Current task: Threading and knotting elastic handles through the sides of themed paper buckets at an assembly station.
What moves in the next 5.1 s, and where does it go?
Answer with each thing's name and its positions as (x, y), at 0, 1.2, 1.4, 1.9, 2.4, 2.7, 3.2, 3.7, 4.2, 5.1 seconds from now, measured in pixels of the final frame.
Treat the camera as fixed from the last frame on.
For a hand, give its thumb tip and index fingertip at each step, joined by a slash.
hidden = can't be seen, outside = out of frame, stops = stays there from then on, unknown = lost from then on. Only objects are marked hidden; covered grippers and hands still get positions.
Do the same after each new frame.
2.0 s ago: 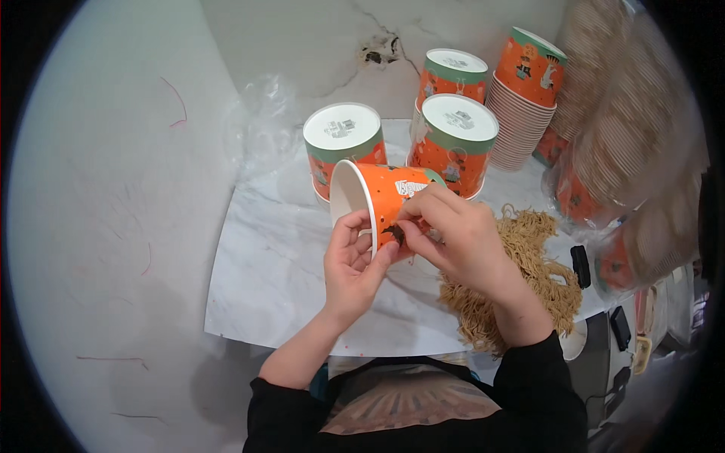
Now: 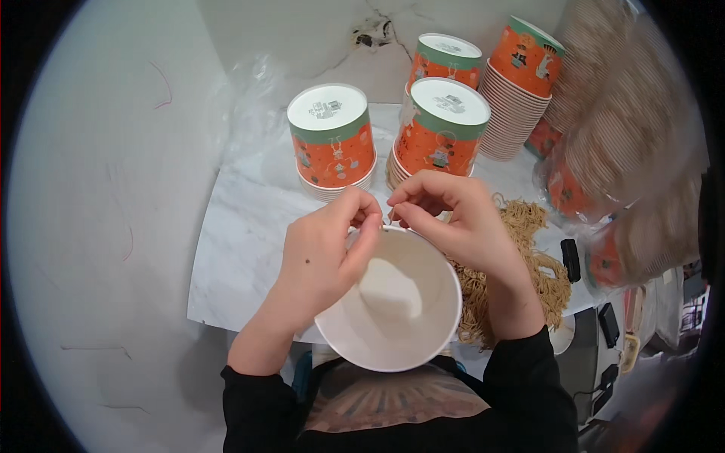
tan elastic handle cord: (386, 221) (355, 215) (358, 216) (360, 210) (368, 226) (365, 227) (362, 226) (358, 227) (362, 220) (356, 223)
left hand: (372, 220)/(371, 214) (352, 232)/(369, 203) (350, 217)/(365, 195) (353, 222)/(357, 205) (354, 226)/(354, 215) (355, 229)/(351, 221) (353, 224)/(352, 216) (345, 221)/(350, 221) (353, 216)/(357, 213) (363, 228)/(365, 221)
right hand: (405, 211)/(401, 207) (378, 234)/(376, 229) (376, 225)/(376, 220) (381, 208)/(382, 207) (371, 227)/(371, 216) (378, 228)/(375, 216) (384, 231)/(378, 221) (378, 235)/(375, 227) (376, 229)/(378, 220) (376, 237)/(372, 228)

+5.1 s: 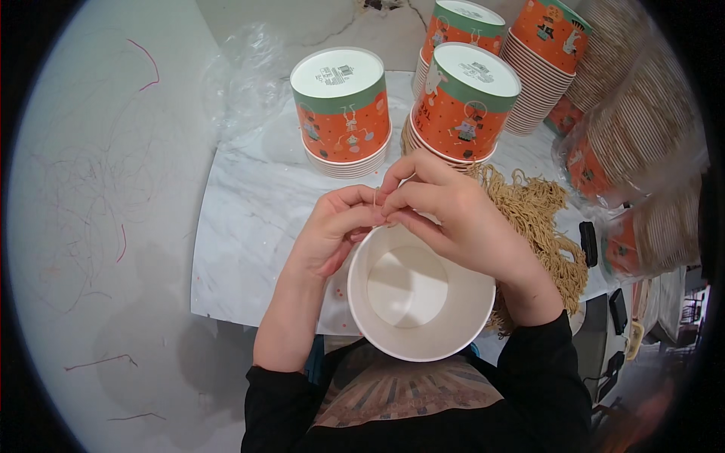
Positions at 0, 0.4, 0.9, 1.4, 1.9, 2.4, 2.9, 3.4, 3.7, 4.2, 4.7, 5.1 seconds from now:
tan elastic handle cord: (376, 204) (373, 197) (381, 205) (389, 201) (390, 199) (394, 200) (392, 204) (389, 202) (388, 203) (380, 203) (374, 203) (372, 208)
left hand: (382, 209)/(384, 200) (380, 205)/(377, 197) (376, 204)/(374, 196) (383, 201)/(378, 192) (384, 200)/(380, 190) (385, 199)/(377, 190) (381, 213)/(377, 199) (382, 207)/(378, 200) (383, 209)/(381, 201) (371, 199)/(375, 200) (362, 189)/(363, 192) (361, 189)/(360, 194)
right hand: (401, 221)/(396, 212) (401, 216)/(395, 205) (401, 208)/(397, 198) (401, 197)/(403, 186) (404, 199)/(404, 190) (404, 197)/(406, 195) (401, 197)/(400, 201) (396, 198)/(396, 202) (396, 198)/(395, 202) (389, 212)/(398, 207) (402, 222)/(408, 215) (404, 230)/(402, 221)

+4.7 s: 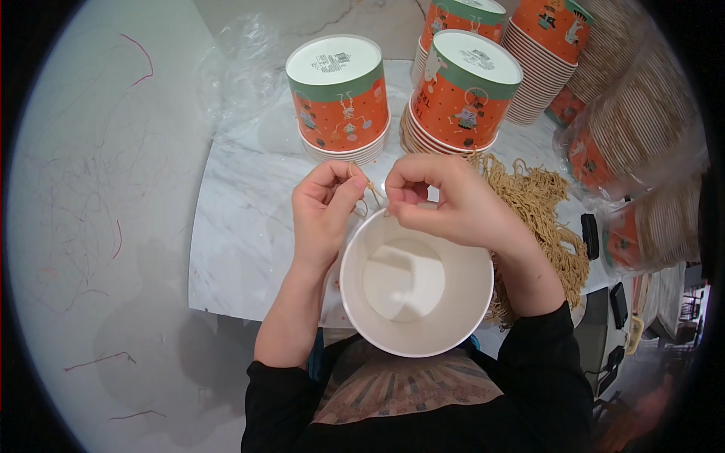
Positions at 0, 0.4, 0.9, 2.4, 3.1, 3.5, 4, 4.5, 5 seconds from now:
orange paper bucket with white interior: (416, 280) (416, 281) (413, 284) (415, 276) (402, 273) (409, 268) (415, 272) (413, 274) (429, 281)
tan elastic handle cord: (372, 193) (370, 197) (369, 197) (350, 195) (348, 184) (355, 182) (374, 188) (416, 163) (463, 151)
left hand: (359, 178)/(360, 182) (358, 178)/(358, 184) (355, 177)/(359, 180) (301, 160)/(310, 162) (295, 163)/(302, 162) (298, 158)/(307, 158) (374, 179)/(384, 179) (383, 192)/(386, 197) (355, 174)/(368, 159)
right hand: (401, 212)/(407, 204) (402, 220)/(400, 211) (393, 222)/(398, 211) (382, 198)/(380, 201) (393, 195)/(383, 196) (394, 180)/(385, 192) (379, 140)/(367, 175) (469, 89)/(446, 90) (500, 105)/(482, 95)

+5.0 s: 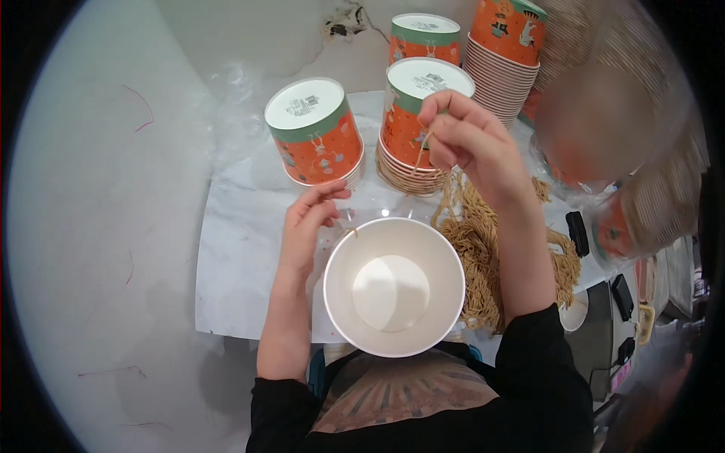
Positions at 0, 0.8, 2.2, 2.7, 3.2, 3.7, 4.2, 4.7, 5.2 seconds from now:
orange paper bucket with white interior: (394, 288) (414, 287) (371, 227) (371, 226) (373, 230) (370, 234) (372, 232) (374, 239) (401, 295)
tan elastic handle cord: (413, 171) (381, 225) (349, 232) (351, 242) (347, 227) (340, 226) (341, 224) (353, 221) (365, 214)
left hand: (334, 202)/(346, 188) (371, 254)/(367, 244) (357, 250)/(329, 218) (360, 258)/(345, 234) (328, 243)/(338, 235) (333, 243)/(346, 230) (335, 243)/(344, 227) (332, 240)/(332, 235) (360, 218)/(356, 212)
right hand: (442, 124)/(425, 118) (398, 226)/(395, 215) (374, 246)/(371, 231) (371, 251)/(366, 238) (366, 233)/(363, 222) (366, 239)/(362, 228) (367, 239)/(359, 227) (377, 222)/(372, 212) (384, 218)/(382, 208)

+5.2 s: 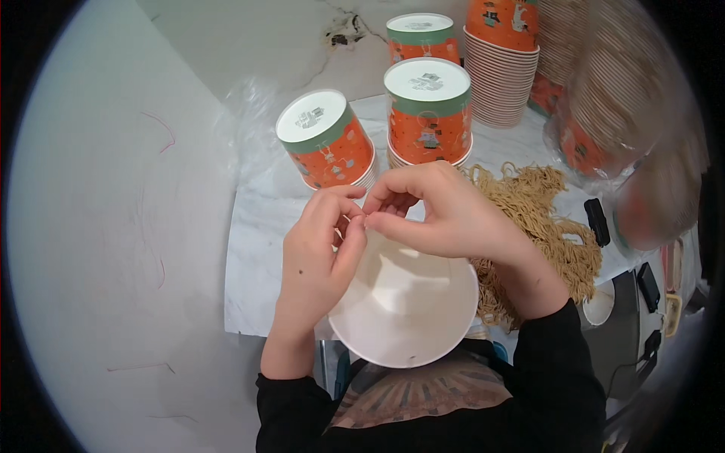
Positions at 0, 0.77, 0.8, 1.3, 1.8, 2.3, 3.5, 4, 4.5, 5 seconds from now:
orange paper bucket with white interior: (403, 294) (406, 285) (405, 286) (400, 278) (397, 274) (397, 275) (395, 275) stops
tan elastic handle cord: (365, 219) (355, 225) (356, 225) (343, 285) (347, 288) (352, 279) stops
left hand: (361, 222)/(356, 217) (351, 237)/(348, 212) (353, 238)/(350, 209) (345, 209)/(343, 195) (352, 218)/(351, 207) (355, 203)/(352, 200) (358, 214)/(364, 201) (354, 206)/(356, 199) stops
right hand: (381, 221)/(380, 211) (385, 218)/(387, 213) (383, 219)/(385, 214) (376, 210)/(376, 201) (376, 197)/(374, 193) (373, 204)/(369, 194) (365, 206)/(366, 195) (363, 227)/(374, 203) (363, 219)/(373, 206) (366, 217)/(374, 206)

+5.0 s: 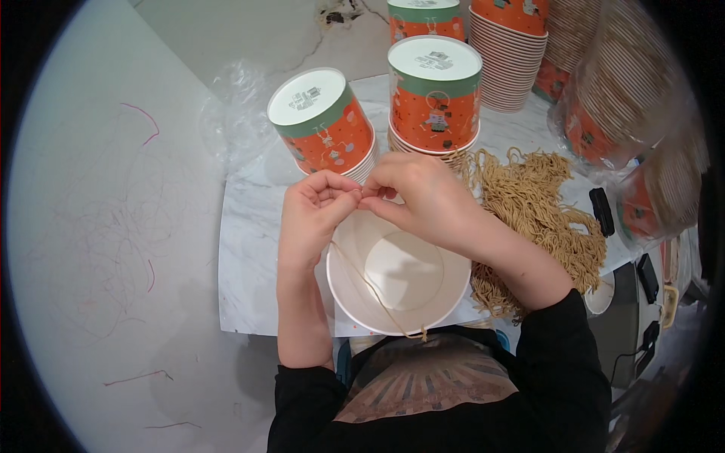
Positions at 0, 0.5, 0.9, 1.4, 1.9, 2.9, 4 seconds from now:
orange paper bucket with white interior: (399, 268) (397, 268) (398, 267) (399, 263) (407, 251) (406, 250) (409, 255)
tan elastic handle cord: (360, 273) (363, 278) (362, 276) (365, 271) (371, 262) (370, 260) (375, 258)
left hand: (355, 195)/(354, 189) (351, 198)/(351, 190) (353, 187)/(355, 185) (359, 179)/(362, 174) (366, 171)/(364, 166) (368, 172)/(363, 167) (362, 174)/(367, 181)
right hand: (371, 206)/(380, 194) (372, 205)/(376, 191) (371, 196)/(374, 183) (373, 191)/(378, 180) (383, 169)/(385, 162) (380, 176)/(385, 169) (379, 184)/(387, 175)

